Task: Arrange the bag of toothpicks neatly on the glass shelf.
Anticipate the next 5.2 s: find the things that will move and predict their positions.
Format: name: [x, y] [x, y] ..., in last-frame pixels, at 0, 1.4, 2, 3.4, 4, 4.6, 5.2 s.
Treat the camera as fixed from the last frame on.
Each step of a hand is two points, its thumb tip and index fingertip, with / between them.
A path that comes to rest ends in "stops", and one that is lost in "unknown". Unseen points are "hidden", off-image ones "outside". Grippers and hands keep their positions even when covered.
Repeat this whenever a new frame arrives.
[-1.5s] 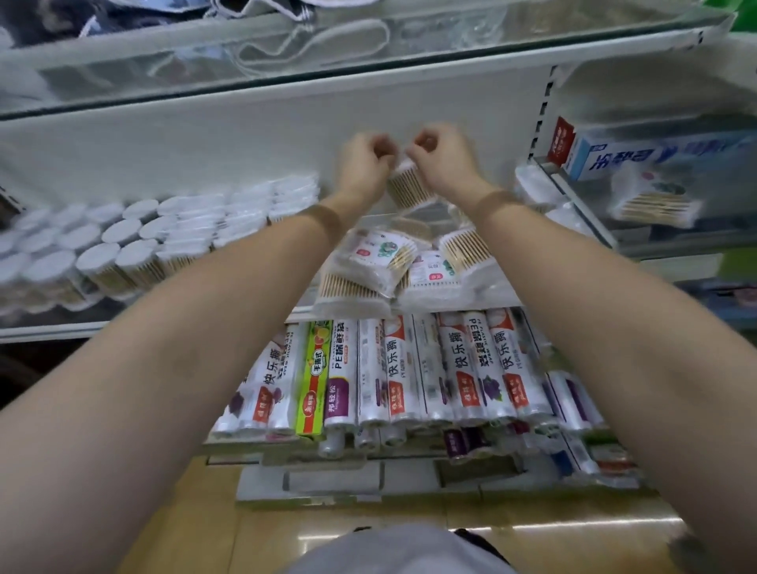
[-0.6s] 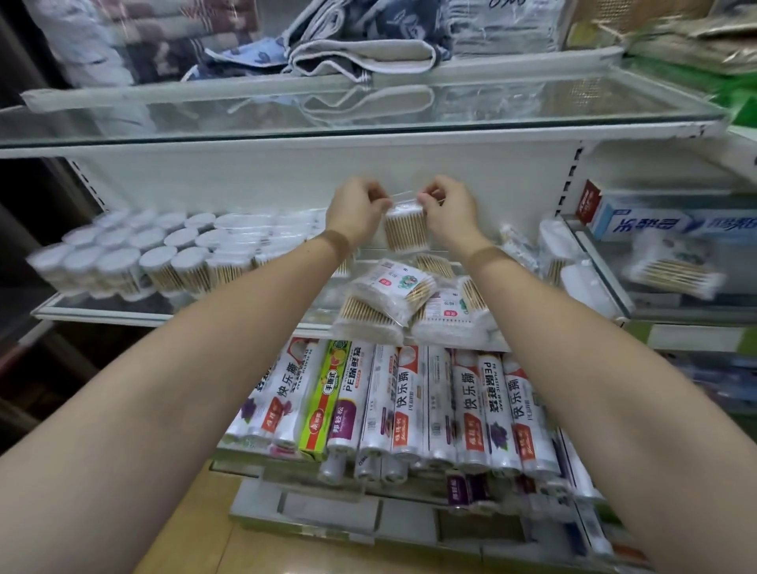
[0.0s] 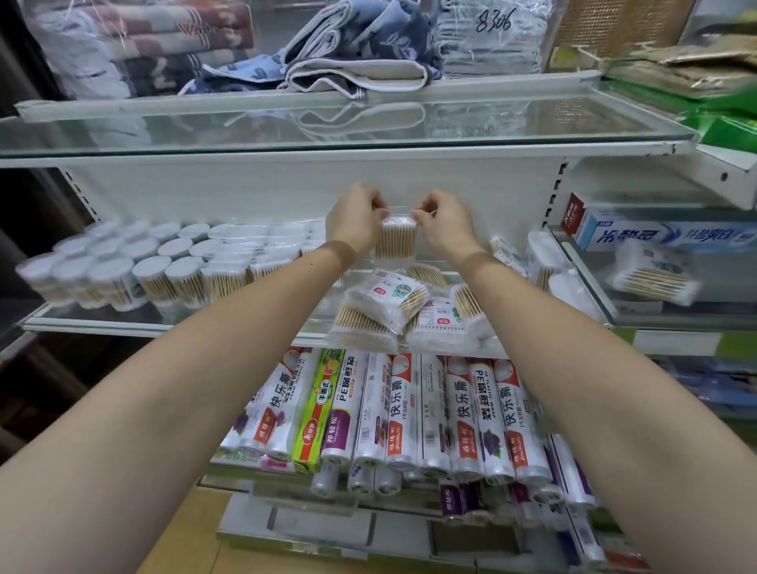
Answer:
small clear bag of cotton-tipped sticks: [396, 238] [402, 249] [356, 249] [315, 270] [301, 268] [303, 276] hidden
left hand: [381, 207]/[383, 213] [393, 226]/[392, 227] [345, 226]/[345, 226] [314, 228]/[304, 242] [303, 258]/[302, 255] [303, 252]/[314, 242] [414, 238]/[418, 242]
right hand: [415, 210]/[417, 214] [415, 223]/[413, 208] [374, 220]/[370, 221] [330, 235]/[325, 231] [324, 262]/[332, 251] [326, 259]/[336, 244] [451, 245]/[444, 244]

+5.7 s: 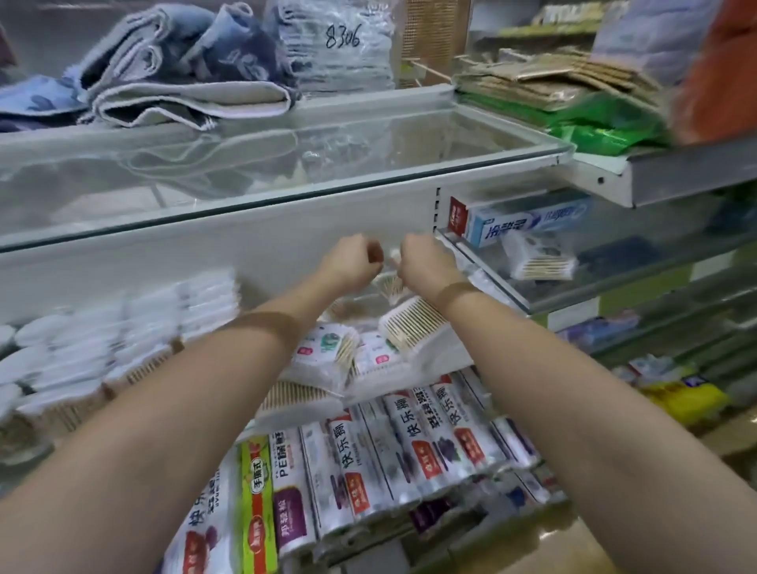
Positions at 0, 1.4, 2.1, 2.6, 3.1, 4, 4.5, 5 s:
small clear bag of cotton-tipped sticks: [396, 259] [268, 296] [236, 316] [235, 322] [244, 330] [227, 361] [208, 371] [210, 360]
left hand: [375, 265]/[379, 262] [237, 304]/[236, 294] [199, 318]/[196, 316] [185, 303]/[205, 286] [217, 298]/[207, 308] [189, 342]/[204, 284] [186, 346]/[168, 348] [188, 355]/[193, 332]
right hand: [409, 262]/[407, 261] [251, 282]/[261, 276] [252, 295]/[248, 293] [250, 298]/[247, 299] [263, 300]/[252, 299] [194, 341]/[204, 332] [194, 337]/[194, 324] [215, 310]/[214, 309]

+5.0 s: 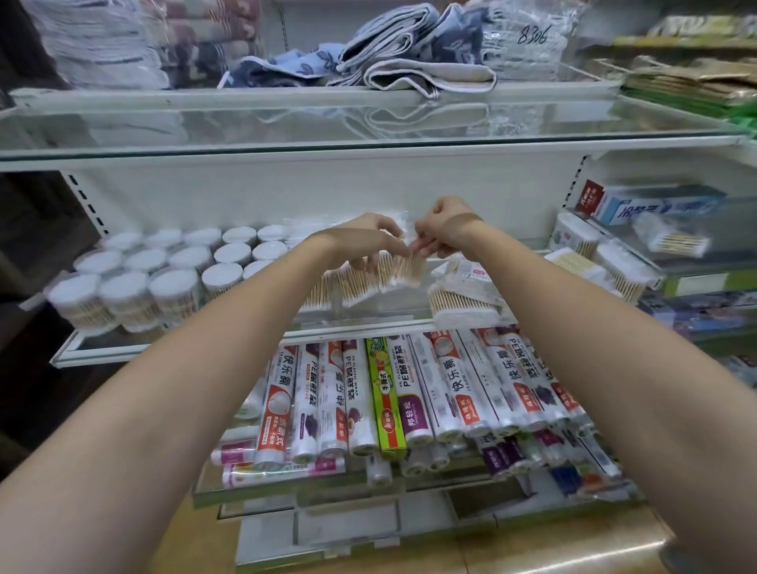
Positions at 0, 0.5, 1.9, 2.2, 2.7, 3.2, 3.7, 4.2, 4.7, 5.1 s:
small clear bag of cotton-tipped sticks: [408, 266] [401, 273] [396, 281] stops
small clear bag of cotton-tipped sticks: hidden hidden [480, 253] [484, 254] [478, 236] [429, 221] [362, 230] [345, 266] [334, 279] [349, 281]
left hand: [414, 253]/[403, 243] [397, 263]/[394, 250] [471, 241]/[473, 242] [478, 256]/[470, 251] [464, 220]/[473, 217] [417, 202]/[413, 213] [346, 216]/[337, 216] [328, 271]/[320, 269] [329, 294]/[321, 277] [341, 293]/[335, 275]
right hand: [420, 230]/[424, 227] [410, 266]/[410, 247] [494, 251]/[486, 242] [490, 260]/[482, 242] [481, 223]/[475, 223] [433, 204]/[435, 201] [379, 227]/[386, 223] [355, 239]/[355, 248] [340, 245]/[336, 256] [360, 247]/[354, 256]

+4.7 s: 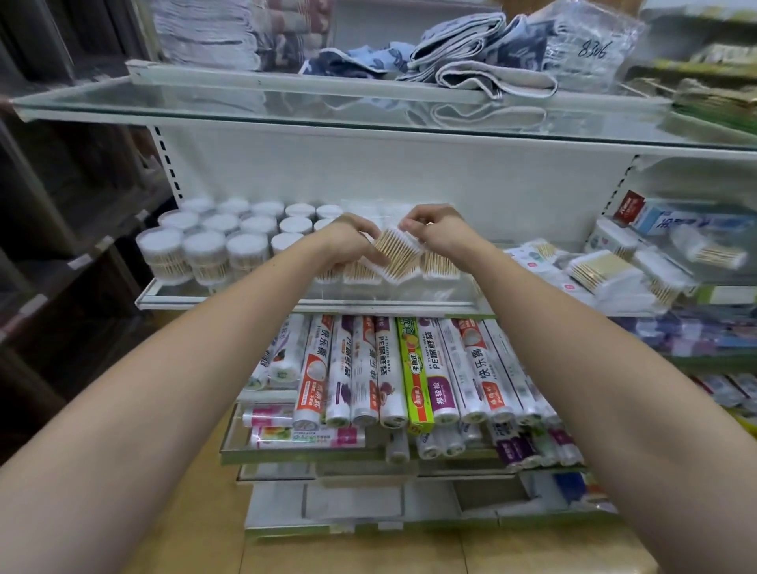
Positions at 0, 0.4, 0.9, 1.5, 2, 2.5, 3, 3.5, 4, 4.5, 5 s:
small clear bag of cotton-tipped sticks: [396, 252] [407, 257] [412, 261] [413, 257] [406, 256] [406, 256] [408, 254] [420, 260] [407, 267] [403, 265] [403, 260]
left hand: [390, 266]/[384, 250] [399, 267]/[393, 251] [406, 270]/[407, 249] [402, 262]/[398, 239] [421, 231]/[405, 241] [397, 234]/[397, 238] [411, 225]/[402, 238] [415, 250]/[413, 230] [401, 250]/[388, 243] [382, 249]/[385, 238] [404, 283]/[401, 279]
right hand: [404, 222]/[400, 232] [420, 227]/[414, 234] [430, 234]/[423, 241] [433, 238]/[433, 233] [428, 229]/[426, 231] [425, 235]/[423, 230] [424, 221]/[428, 230] [421, 252]/[427, 237] [416, 256]/[410, 243] [412, 251]/[415, 246] [420, 277]/[418, 273]

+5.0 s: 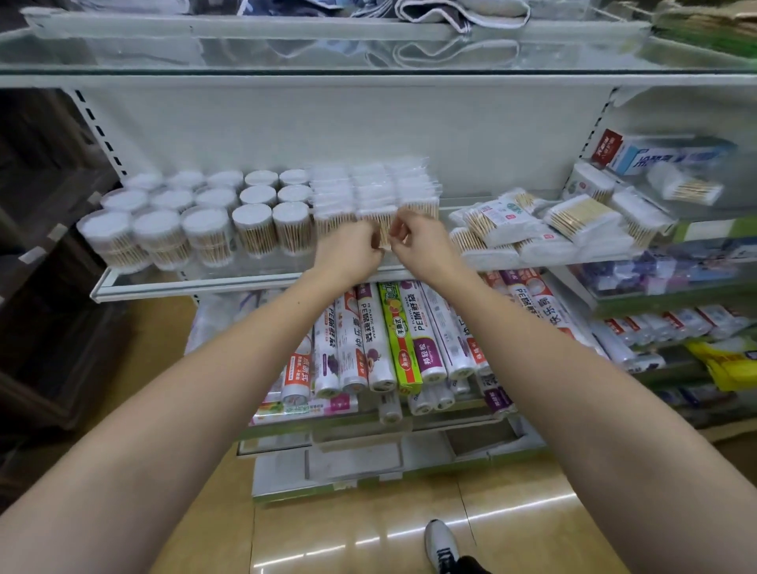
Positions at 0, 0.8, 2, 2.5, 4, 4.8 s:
small clear bag of cotton-tipped sticks: [520, 201] [520, 201] [520, 201] [520, 201] [518, 180] [458, 154]
left hand: [379, 248]/[376, 244] [470, 459]/[470, 458] [579, 221]/[580, 223] [545, 172]/[546, 171] [512, 180]/[506, 171] [426, 155]/[435, 146]
right hand: [396, 240]/[393, 236] [501, 469]/[501, 465] [598, 236]/[594, 233] [573, 177]/[570, 176] [529, 177]/[520, 178] [453, 182]/[477, 157]

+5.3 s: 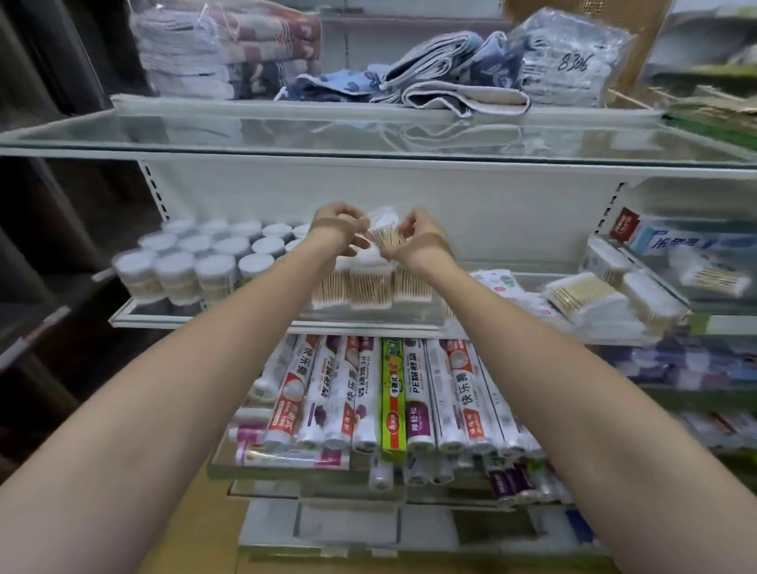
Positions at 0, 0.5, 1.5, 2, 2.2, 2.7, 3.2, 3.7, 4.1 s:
small clear bag of cotton-tipped sticks: [384, 231] [357, 253] [341, 265] [335, 277] [335, 277] [354, 259] [411, 274] [413, 292] [411, 292]
left hand: [363, 222]/[361, 220] [345, 249]/[340, 241] [340, 255]/[316, 251] [339, 261]/[322, 260] [341, 264]/[318, 259] [351, 244]/[333, 241] [389, 237]/[399, 249] [402, 265]/[405, 269] [389, 265]/[401, 267]
right hand: [377, 245]/[402, 231] [365, 254]/[366, 249] [346, 276]/[350, 271] [340, 273]/[350, 277] [340, 279]/[351, 274] [371, 264]/[365, 258] [412, 270]/[442, 255] [404, 287]/[431, 268] [408, 283]/[428, 267]

